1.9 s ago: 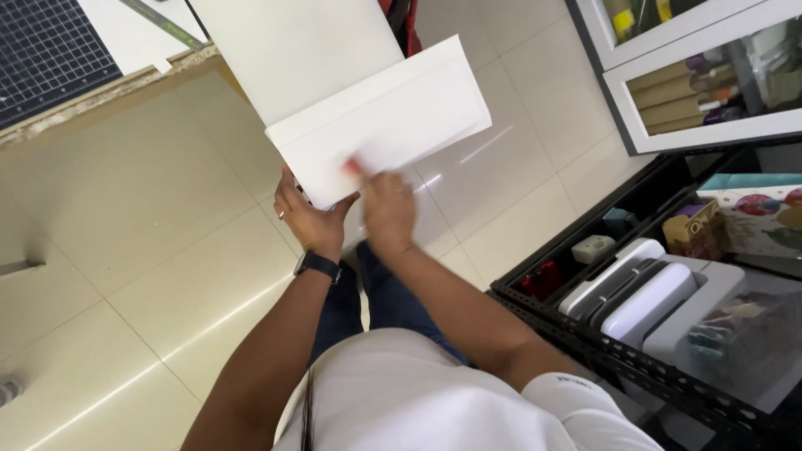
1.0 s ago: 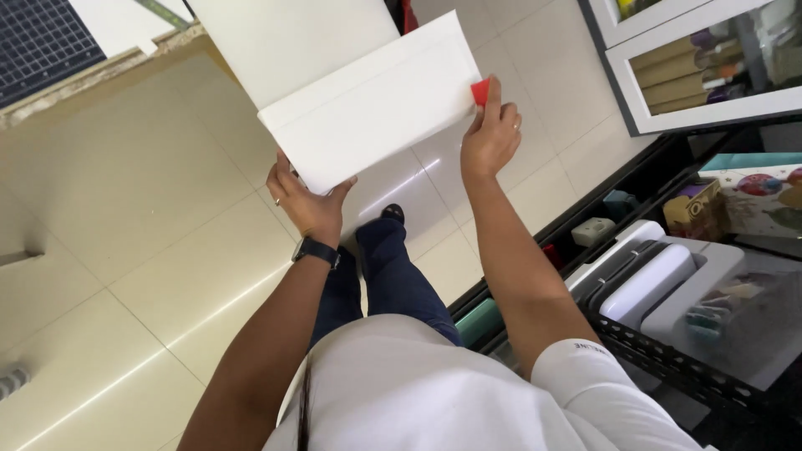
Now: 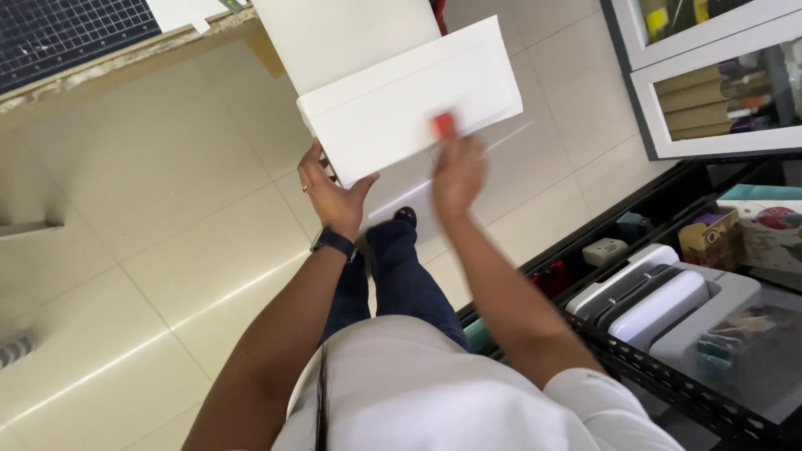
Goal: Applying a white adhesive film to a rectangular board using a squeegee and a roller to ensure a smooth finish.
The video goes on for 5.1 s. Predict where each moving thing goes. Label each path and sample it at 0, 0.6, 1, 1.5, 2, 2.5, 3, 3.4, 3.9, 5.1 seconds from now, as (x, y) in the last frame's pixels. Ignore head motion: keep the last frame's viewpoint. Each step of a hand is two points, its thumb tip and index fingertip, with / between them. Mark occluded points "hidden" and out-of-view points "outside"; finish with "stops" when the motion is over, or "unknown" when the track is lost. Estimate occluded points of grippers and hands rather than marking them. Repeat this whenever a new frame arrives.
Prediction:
red plastic squeegee: (444, 125) (384, 145) (335, 140) (359, 180) (359, 184) (338, 166) (313, 131) (309, 132) (325, 140) (319, 131)
left hand: (370, 178)/(313, 146) (366, 186)/(309, 146) (363, 186)/(310, 147) (362, 186)/(310, 149) (363, 184)/(315, 154) stops
right hand: (426, 135)/(435, 147) (394, 170)/(376, 148) (353, 143)/(336, 136) (359, 176)/(351, 177) (361, 176)/(346, 179) (353, 156)/(336, 158) (334, 128)/(318, 126) (332, 129)/(317, 126) (346, 145)/(335, 145) (336, 128)/(321, 125)

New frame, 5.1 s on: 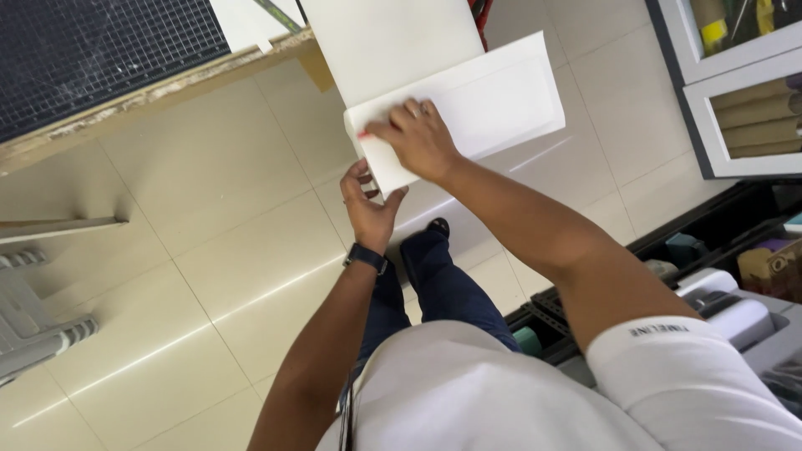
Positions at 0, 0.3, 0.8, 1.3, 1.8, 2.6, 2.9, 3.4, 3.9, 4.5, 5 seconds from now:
red plastic squeegee: (366, 134) (427, 136) (486, 67) (451, 87) (375, 121) (395, 107) (390, 159) (429, 154) (523, 118) (537, 121) (445, 153)
left hand: (403, 184)/(362, 160) (408, 199)/(361, 160) (384, 199)/(362, 162) (365, 192)/(358, 162) (363, 194)/(360, 160) (360, 194)/(347, 153) (364, 185)/(358, 154) (366, 178)/(358, 156) (369, 177)/(360, 155) (427, 180)/(412, 148) (419, 177)/(412, 148)
right hand: (383, 132)/(369, 128) (455, 143)/(444, 131) (483, 99)/(493, 64) (458, 119)/(457, 80) (421, 131)/(400, 95) (422, 125)/(422, 103) (424, 166)/(423, 144) (451, 167)/(442, 140) (514, 145)/(525, 112) (541, 132)/(558, 107) (468, 167)/(461, 141)

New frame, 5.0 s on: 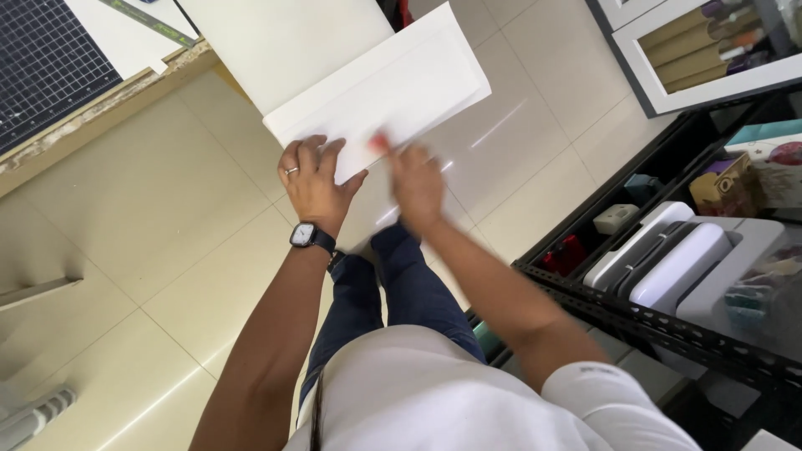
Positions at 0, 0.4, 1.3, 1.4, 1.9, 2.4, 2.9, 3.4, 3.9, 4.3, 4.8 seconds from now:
red plastic squeegee: (380, 143) (404, 119) (414, 113) (443, 102) (371, 141) (474, 74) (450, 88) (437, 99) (470, 93) (434, 95) (452, 94)
rectangular board with white film: (377, 103) (375, 103) (373, 101) (378, 100) (375, 103) (374, 95) (334, 135) (335, 128) (339, 138) (336, 130) (334, 124)
left hand: (359, 173)/(342, 144) (353, 174)/(302, 141) (352, 178)/(268, 158) (353, 179)/(267, 160) (348, 179)/(268, 156) (383, 189)/(328, 128) (427, 129)/(412, 106) (409, 141)/(396, 97) (422, 138)/(421, 95) (407, 68)/(427, 64) (420, 72)/(422, 62)
right hand: (406, 153)/(392, 128) (429, 135)/(414, 115) (427, 134)/(418, 111) (436, 130)/(435, 110) (388, 161)/(388, 150) (473, 77)/(470, 65) (449, 99)/(454, 69) (444, 118)/(438, 91) (473, 102)/(478, 70) (460, 90)/(436, 76) (463, 99)/(450, 78)

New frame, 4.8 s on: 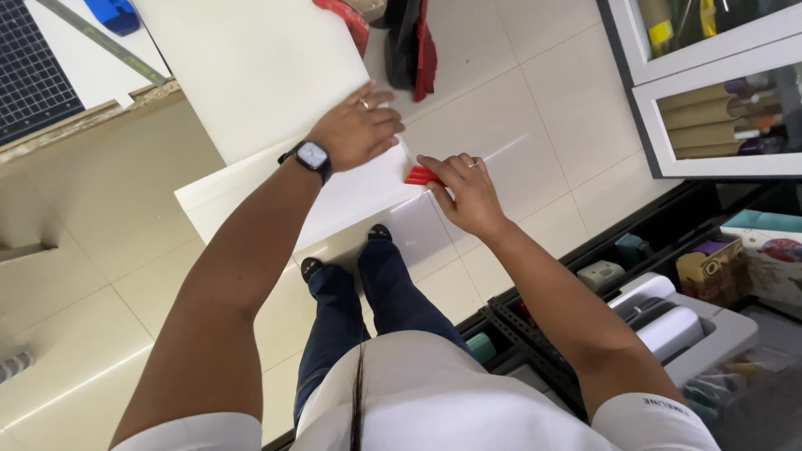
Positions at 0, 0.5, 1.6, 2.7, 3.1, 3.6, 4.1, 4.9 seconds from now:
red plastic squeegee: (421, 175) (397, 149) (392, 191) (366, 88) (360, 105) (377, 145) (377, 122) (374, 132)
left hand: (395, 143)/(401, 132) (376, 122)/(377, 99) (362, 213)/(361, 175) (351, 213)/(343, 184) (352, 214)/(346, 185) (352, 213)/(346, 185) (349, 216)/(342, 186) (319, 231)/(305, 200)
right hand: (432, 182)/(421, 160) (429, 144)/(396, 138) (405, 172)/(391, 170) (372, 110)/(360, 89) (382, 116)/(371, 112) (396, 141)/(382, 134) (384, 147)/(376, 115) (375, 162)/(372, 119)

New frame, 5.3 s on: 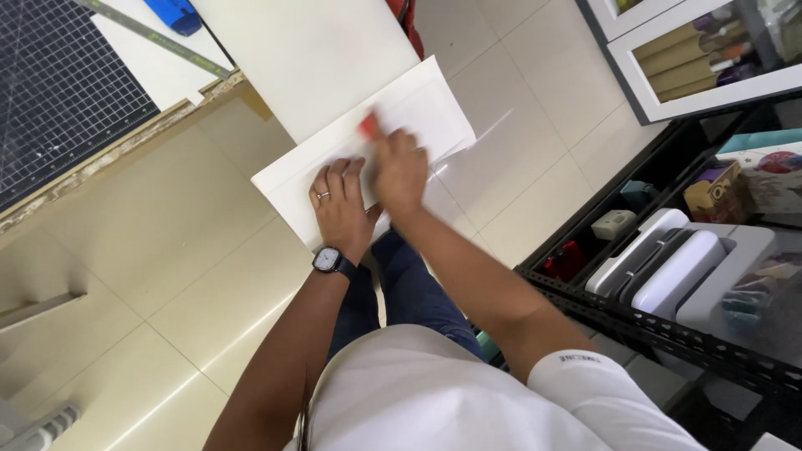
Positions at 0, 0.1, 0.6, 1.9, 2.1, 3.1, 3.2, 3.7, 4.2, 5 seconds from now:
red plastic squeegee: (370, 127) (374, 113) (434, 125) (364, 168) (473, 75) (424, 67) (420, 74) (352, 104) (388, 105) (460, 93)
rectangular board with white film: (363, 154) (365, 150) (368, 148) (372, 149) (371, 145) (377, 150) (375, 150) (372, 148) (394, 126) (405, 126)
left hand: (379, 197)/(358, 158) (379, 197)/(352, 151) (382, 199)/(345, 142) (381, 190)/(348, 142) (395, 196)/(377, 148) (423, 169)/(413, 140) (416, 171)/(406, 145) (402, 183)/(367, 152) (392, 189)/(303, 176) (385, 199)/(301, 173)
right hand: (385, 141)/(380, 111) (393, 138)/(387, 114) (433, 152)/(427, 122) (394, 181)/(376, 155) (477, 98)/(481, 62) (439, 61)/(423, 59) (434, 68)/(418, 65) (372, 111)/(351, 94) (403, 124)/(390, 97) (455, 122)/(455, 108)

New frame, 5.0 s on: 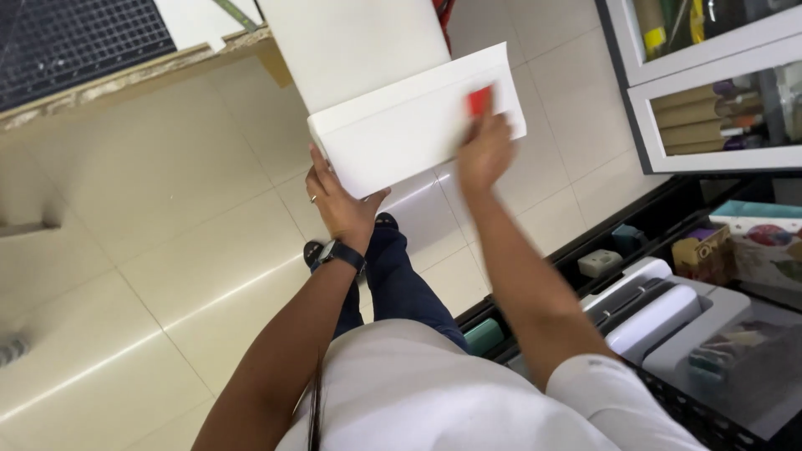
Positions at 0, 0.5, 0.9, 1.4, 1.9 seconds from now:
red plastic squeegee: (479, 103) (386, 166) (387, 157) (356, 175) (439, 55)
rectangular board with white film: (420, 121) (419, 121) (419, 120) (426, 104) (423, 115)
right hand: (468, 131)/(471, 116) (405, 180)/(406, 158) (407, 178)/(403, 157) (391, 185)/(377, 157) (451, 69)/(452, 32)

